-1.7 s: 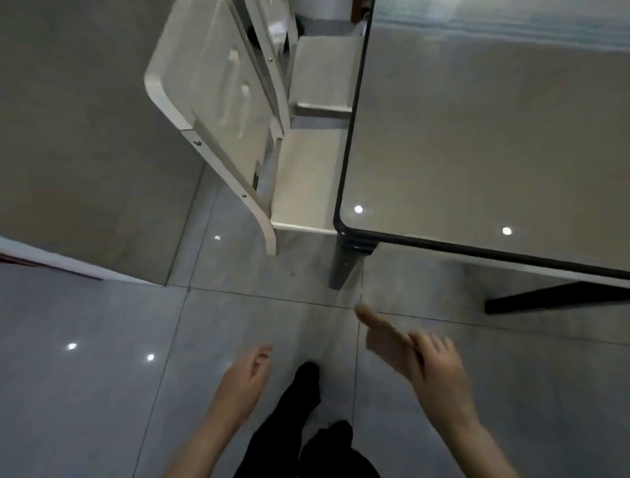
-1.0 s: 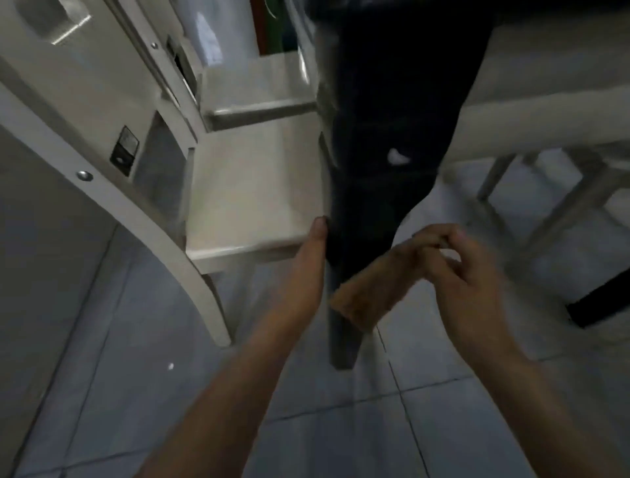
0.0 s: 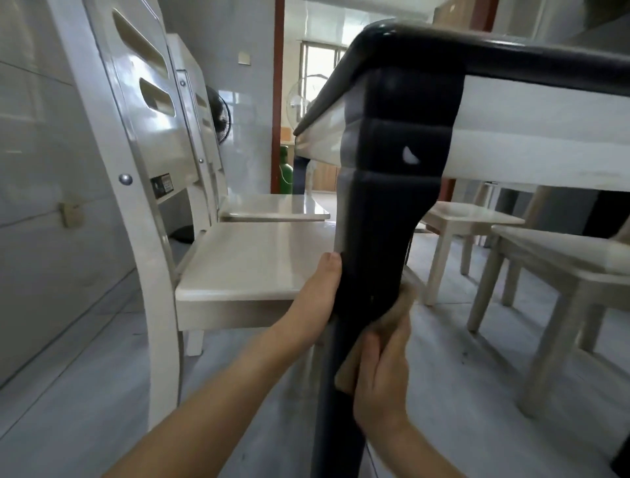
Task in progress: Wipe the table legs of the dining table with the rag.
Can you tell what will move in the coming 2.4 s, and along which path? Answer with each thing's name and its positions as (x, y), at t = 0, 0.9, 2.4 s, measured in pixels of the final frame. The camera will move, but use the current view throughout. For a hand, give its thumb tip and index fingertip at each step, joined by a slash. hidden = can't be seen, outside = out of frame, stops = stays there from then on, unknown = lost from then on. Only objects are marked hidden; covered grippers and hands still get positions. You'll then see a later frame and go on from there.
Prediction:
brown rag: (379, 330) (385, 265) (451, 207)
left hand: (336, 249)/(359, 266) (340, 253)/(347, 267) (348, 203)/(346, 164)
right hand: (367, 329)/(400, 292) (401, 252)/(400, 235) (381, 205)/(409, 162)

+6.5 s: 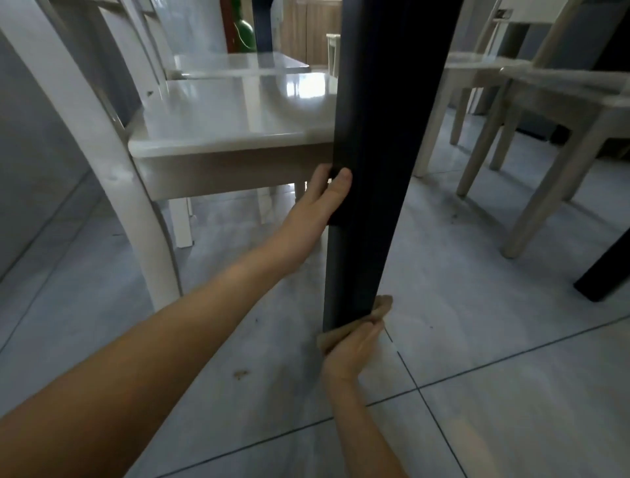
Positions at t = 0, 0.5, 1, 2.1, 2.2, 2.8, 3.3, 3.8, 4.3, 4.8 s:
brown rag: (354, 327) (376, 257) (372, 351) hidden hidden hidden hidden hidden outside outside
left hand: (349, 169)/(358, 178) (342, 169)/(356, 170) (328, 250)/(332, 237) unknown
right hand: (367, 317)/(370, 302) (395, 247)/(380, 233) (398, 342)/(382, 327) unknown

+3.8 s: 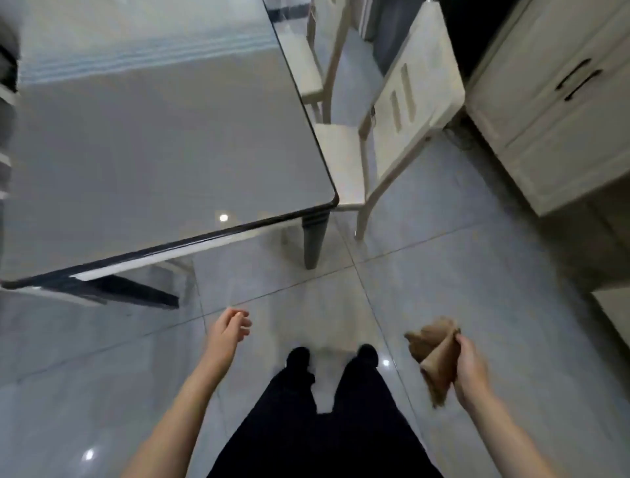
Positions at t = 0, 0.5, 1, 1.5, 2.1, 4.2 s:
brown rag: (436, 355) (356, 233) (323, 234) (328, 217) (325, 217) (313, 267)
left hand: (240, 316)/(250, 320) (286, 272)/(294, 272) (305, 224)/(317, 222) (304, 220)/(307, 226) (306, 220)/(308, 224) (305, 231)/(309, 234)
right hand: (455, 337)/(441, 335) (366, 220)/(357, 218) (326, 231)/(330, 224) (331, 221)/(321, 215) (328, 226)/(332, 211) (321, 256)/(314, 252)

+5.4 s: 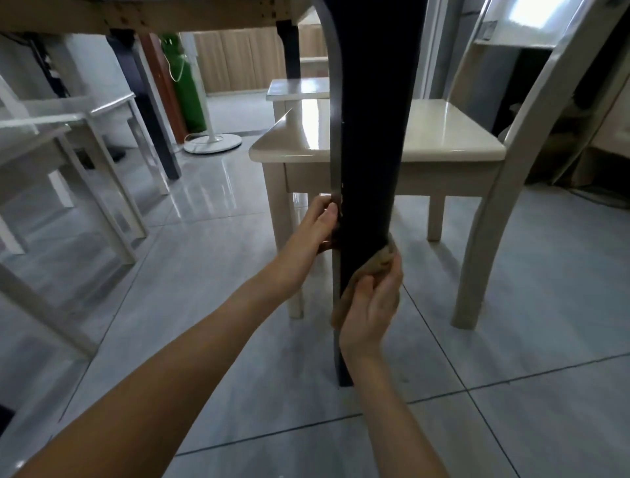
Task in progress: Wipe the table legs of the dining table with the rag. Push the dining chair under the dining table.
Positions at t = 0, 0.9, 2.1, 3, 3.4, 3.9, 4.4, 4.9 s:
brown rag: (362, 276) (365, 440) hidden outside outside stops
left hand: (335, 205)/(348, 201) (314, 390)/(328, 390) unknown
right hand: (367, 273)/(390, 245) (385, 410)/(376, 396) unknown

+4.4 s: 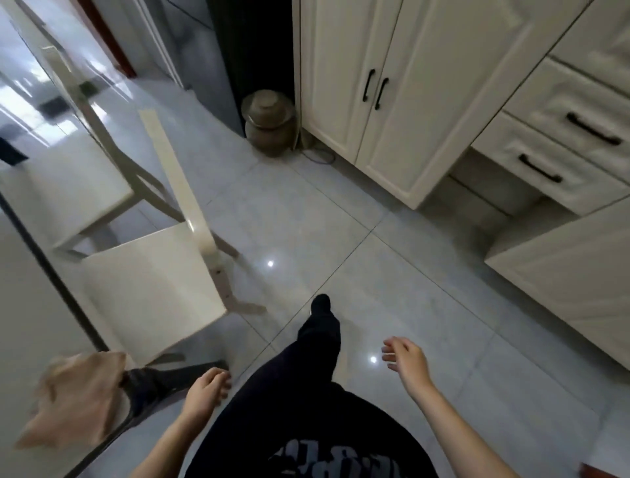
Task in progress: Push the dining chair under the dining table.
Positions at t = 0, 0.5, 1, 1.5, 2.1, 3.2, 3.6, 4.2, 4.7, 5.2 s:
white dining chair: (182, 261) (182, 261) (182, 261) (182, 261) (189, 237) (127, 242) (118, 265) (91, 277) (83, 287) (62, 278)
left hand: (224, 380)/(231, 384) (273, 253)/(281, 257) (253, 140)/(249, 147) (192, 172)/(158, 199) (184, 183)/(184, 223) (78, 203)/(121, 217) (49, 238)/(93, 253) (6, 268)/(52, 272) outside/(35, 297) outside
right hand: (390, 344)/(383, 350) (413, 205)/(408, 209) (289, 88)/(286, 95) (172, 137)/(140, 140) (168, 161)/(158, 154) (25, 150)/(52, 142) (3, 179)/(30, 170) outside outside outside

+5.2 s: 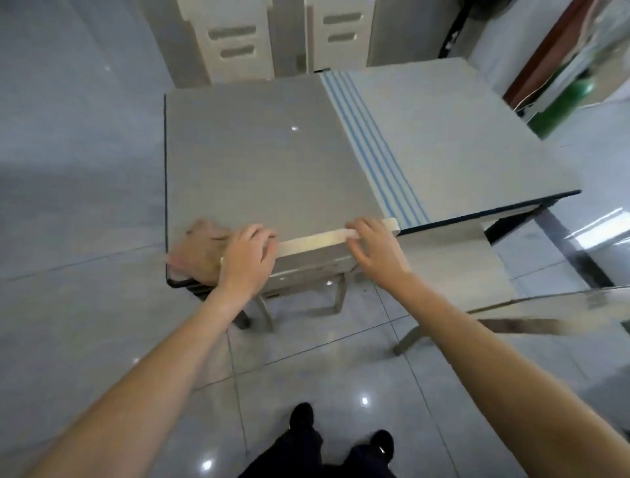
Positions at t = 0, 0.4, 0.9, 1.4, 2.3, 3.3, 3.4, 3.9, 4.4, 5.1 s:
white dining chair: (492, 301) (492, 301) (492, 301) (492, 301) (516, 305) (493, 266) (489, 260) (471, 233) (472, 228) (480, 229)
left hand: (271, 239)/(272, 243) (287, 387)/(298, 395) (342, 442)/(349, 455) (421, 386)/(427, 394) (621, 298)/(590, 308) (560, 237)/(557, 259) (551, 229)/(552, 248) (518, 187)/(509, 204) (517, 179)/(505, 193) (539, 216)/(527, 205)
right hand: (351, 237)/(349, 232) (444, 409)/(436, 405) outside (613, 466)/(606, 470) outside (622, 221)/outside (613, 214)/outside (578, 176)/(586, 191) (575, 168)/(583, 183) (608, 186)/(596, 181)

